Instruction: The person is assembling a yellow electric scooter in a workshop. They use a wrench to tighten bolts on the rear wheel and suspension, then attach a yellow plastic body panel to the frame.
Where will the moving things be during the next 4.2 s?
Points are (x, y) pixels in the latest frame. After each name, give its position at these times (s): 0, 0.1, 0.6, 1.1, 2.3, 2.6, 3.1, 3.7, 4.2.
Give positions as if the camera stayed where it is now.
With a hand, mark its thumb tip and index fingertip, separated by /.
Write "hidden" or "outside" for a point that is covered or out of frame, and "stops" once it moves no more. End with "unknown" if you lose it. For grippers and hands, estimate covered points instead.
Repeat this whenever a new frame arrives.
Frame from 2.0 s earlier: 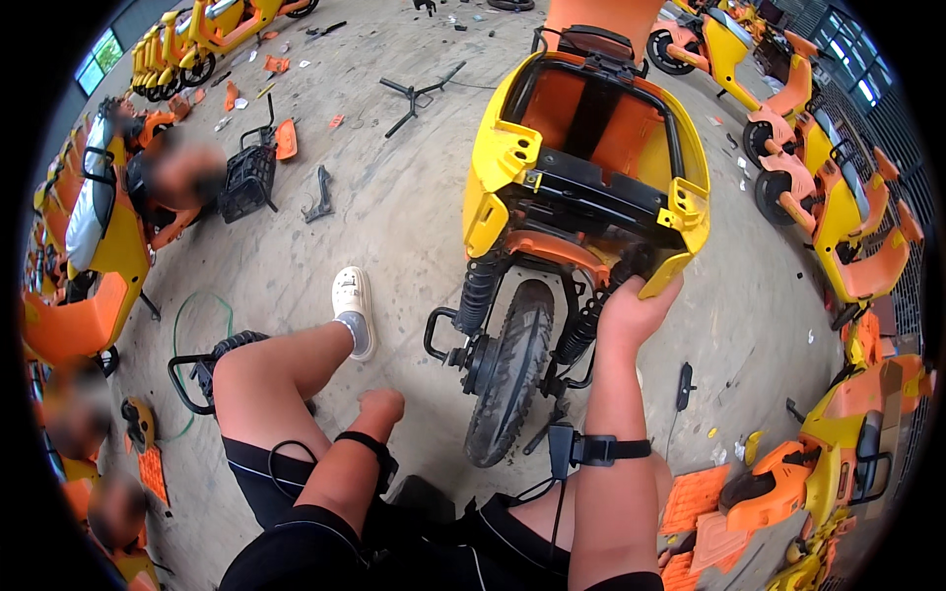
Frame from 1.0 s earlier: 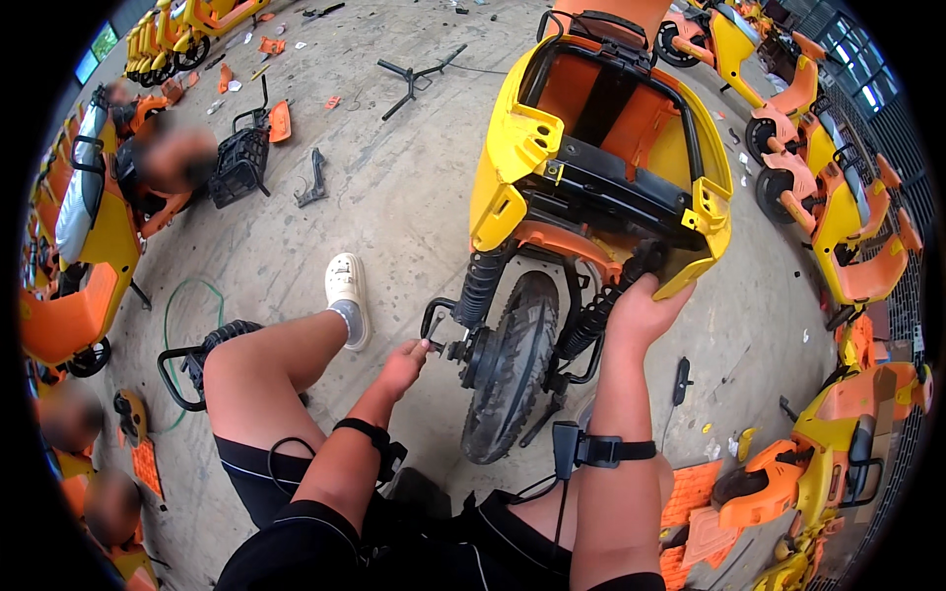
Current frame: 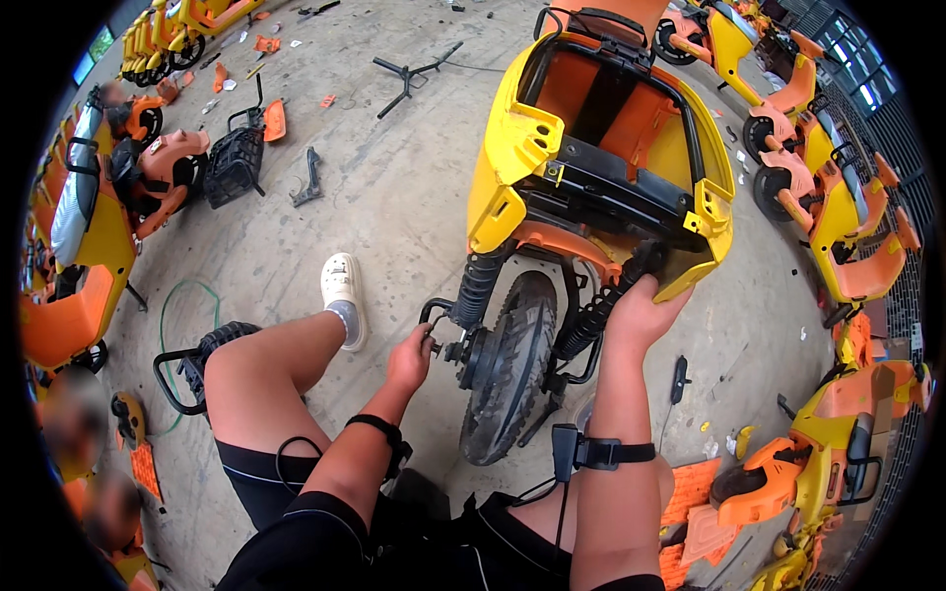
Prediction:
left hand: (430, 340)/(427, 327) (431, 340)/(427, 328) (429, 342)/(429, 329) (440, 286)/(442, 283) (425, 330)/(424, 330) (436, 327)/(434, 319) (440, 329)/(435, 315) (426, 267)/(445, 293) (448, 283)/(443, 292)

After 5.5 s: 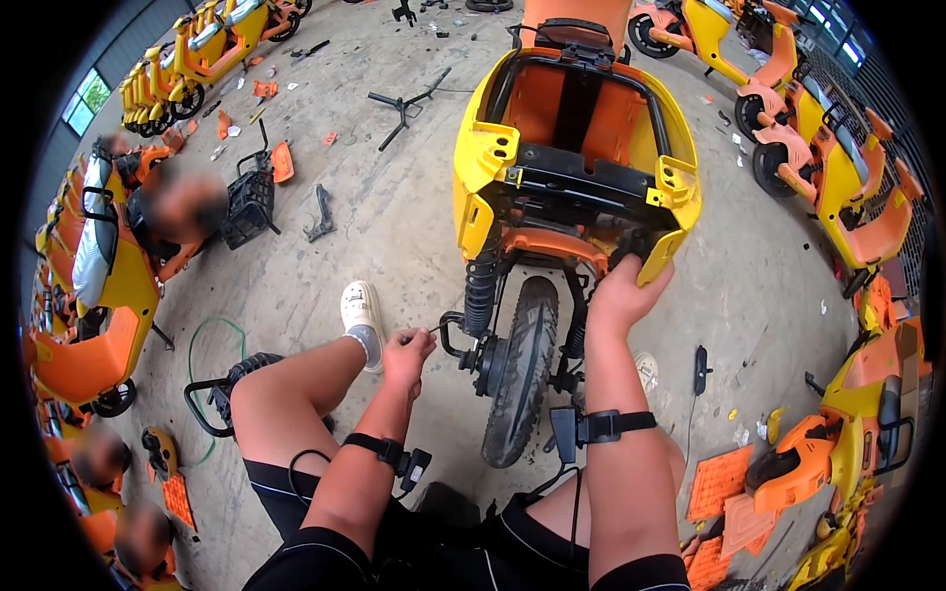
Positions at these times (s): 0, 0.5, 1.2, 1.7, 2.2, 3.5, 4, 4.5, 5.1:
yellow and orange scooter without seat: (572, 183) (575, 182) (566, 156) (569, 155) (573, 148) (578, 142) stops
left hand: (425, 329)/(425, 332) (436, 361)/(438, 346) (439, 359)/(442, 343) (440, 327)/(438, 315) (449, 281)/(444, 278) (449, 322)/(450, 330) stops
right hand: (635, 255)/(659, 246) (632, 255)/(658, 245) (619, 257)/(653, 248) stops

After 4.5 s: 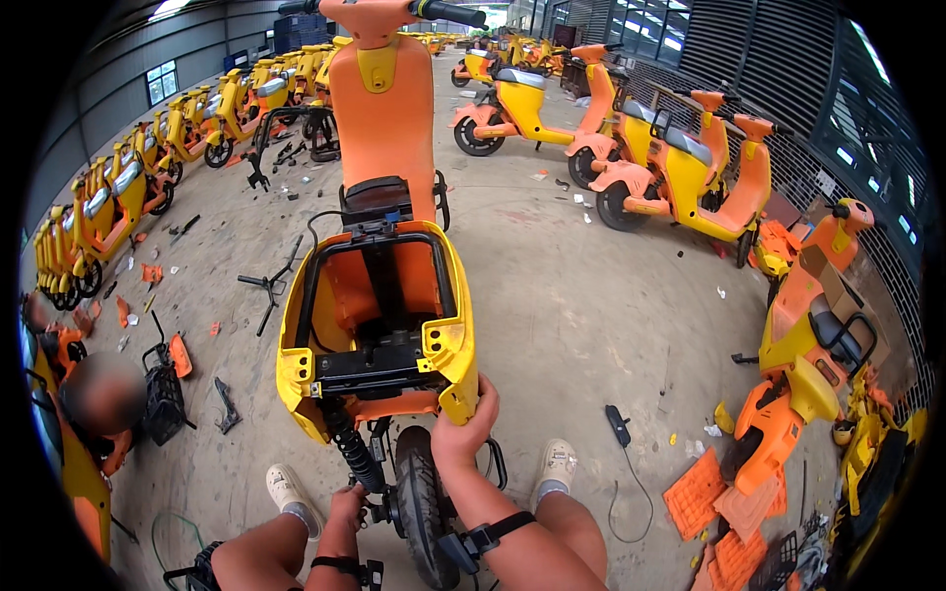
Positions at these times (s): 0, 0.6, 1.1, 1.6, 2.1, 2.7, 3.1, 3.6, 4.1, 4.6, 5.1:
yellow and orange scooter without seat: (380, 313) (377, 312) (378, 314) (378, 313) (377, 314) (380, 312) (379, 313) (386, 310) (390, 309) (394, 327) (378, 319)
right hand: (446, 395)/(476, 377) (448, 395)/(477, 377) (452, 395)/(476, 378) (449, 395)/(478, 378) (447, 395)/(477, 378) (452, 396)/(478, 379) (452, 396)/(478, 378) (457, 395)/(479, 380) (463, 393)/(484, 377) (468, 399)/(488, 376) (454, 395)/(479, 378)

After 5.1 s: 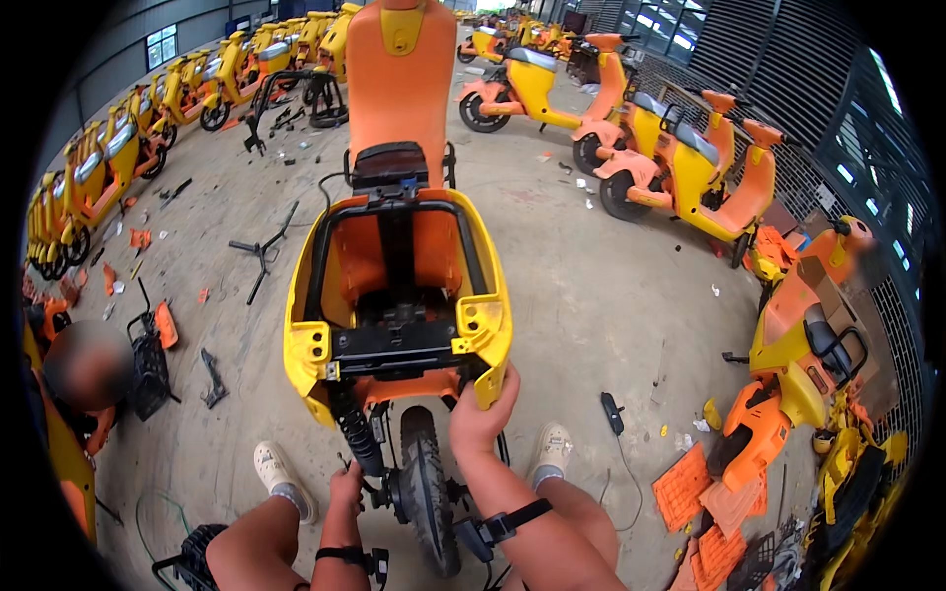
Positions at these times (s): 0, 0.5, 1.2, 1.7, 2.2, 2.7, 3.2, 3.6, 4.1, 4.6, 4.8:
yellow and orange scooter without seat: (396, 291) (406, 283) (404, 276) (399, 276) (396, 277) (397, 281) (403, 286) (407, 282) (402, 284) (408, 303) (406, 308)

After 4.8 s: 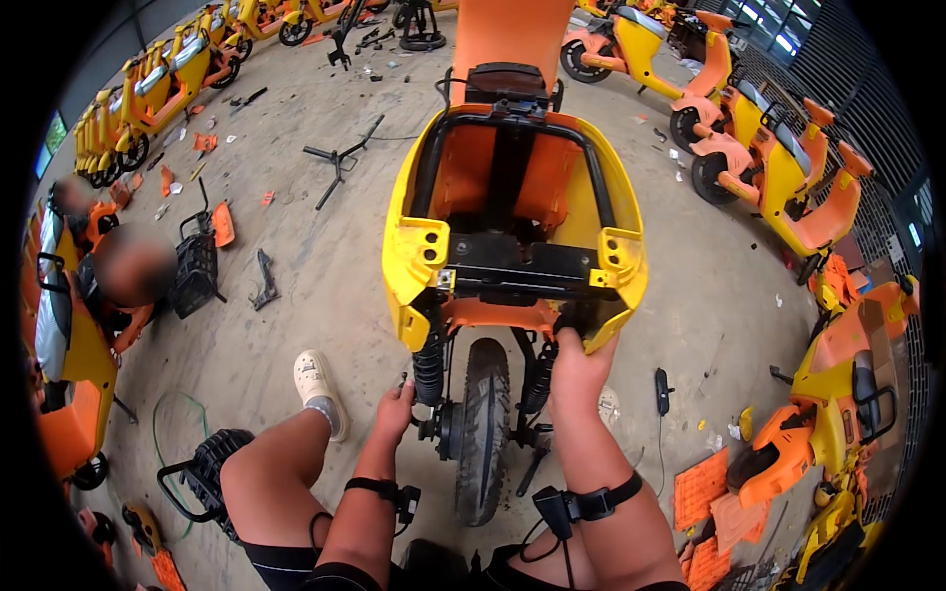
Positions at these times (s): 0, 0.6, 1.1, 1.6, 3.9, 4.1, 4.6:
yellow and orange scooter without seat: (511, 230) (520, 229) (502, 226) (497, 208) (528, 232) (528, 234) (527, 223)
curved black metal guard bracket: (409, 409) (412, 406) (405, 407) (405, 404) (401, 396) (392, 399) (324, 387)
left hand: (409, 382)/(411, 399) (410, 382)/(414, 400) (407, 383)/(410, 401) (408, 386)/(410, 397) (402, 383)/(405, 396) (394, 383)/(397, 396) (307, 351)/(320, 380)
right hand: (567, 326)/(595, 303) (572, 326)/(602, 304) (558, 327)/(592, 307) (553, 323)/(591, 306) (577, 324)/(604, 303) (572, 324)/(602, 302) (557, 416)/(579, 386)

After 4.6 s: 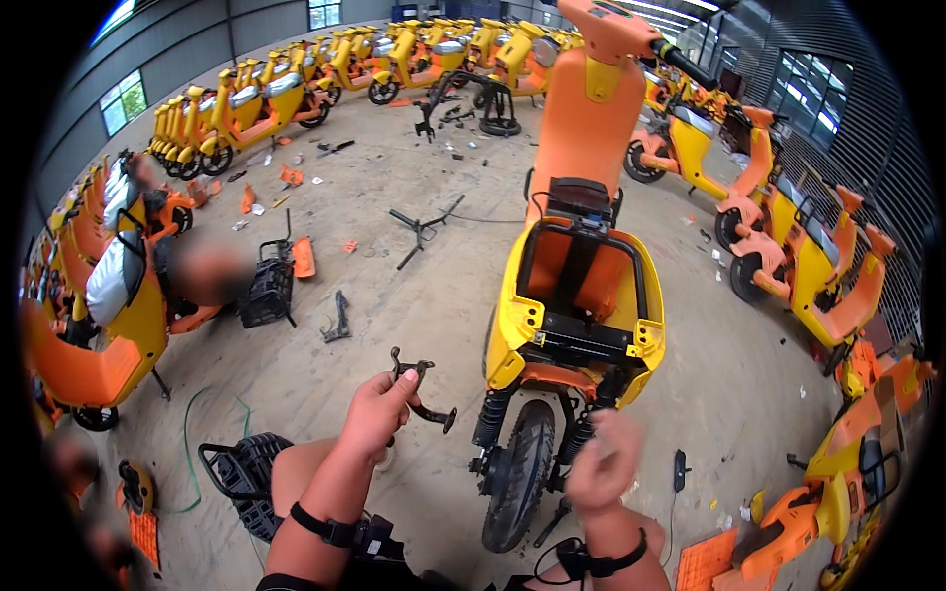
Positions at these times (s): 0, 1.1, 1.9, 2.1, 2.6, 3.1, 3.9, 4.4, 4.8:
curved black metal guard bracket: (418, 403) (428, 429) (418, 440) (417, 456) (445, 444) (452, 450) stops
left hand: (413, 374)/(414, 399) (396, 382)/(421, 396) (440, 388)/(432, 402) (450, 402)/(432, 416) (468, 391)/(453, 398) (464, 401)/(460, 414) (486, 406)/(479, 414) stops
right hand: (587, 440)/(604, 415) (481, 488)/(467, 471) (458, 481)/(448, 472) (442, 494)/(432, 482) (459, 473)/(454, 460) (452, 505)/(455, 489) (463, 484)/(458, 485) (458, 470)/(459, 474) (466, 463)/(457, 466)

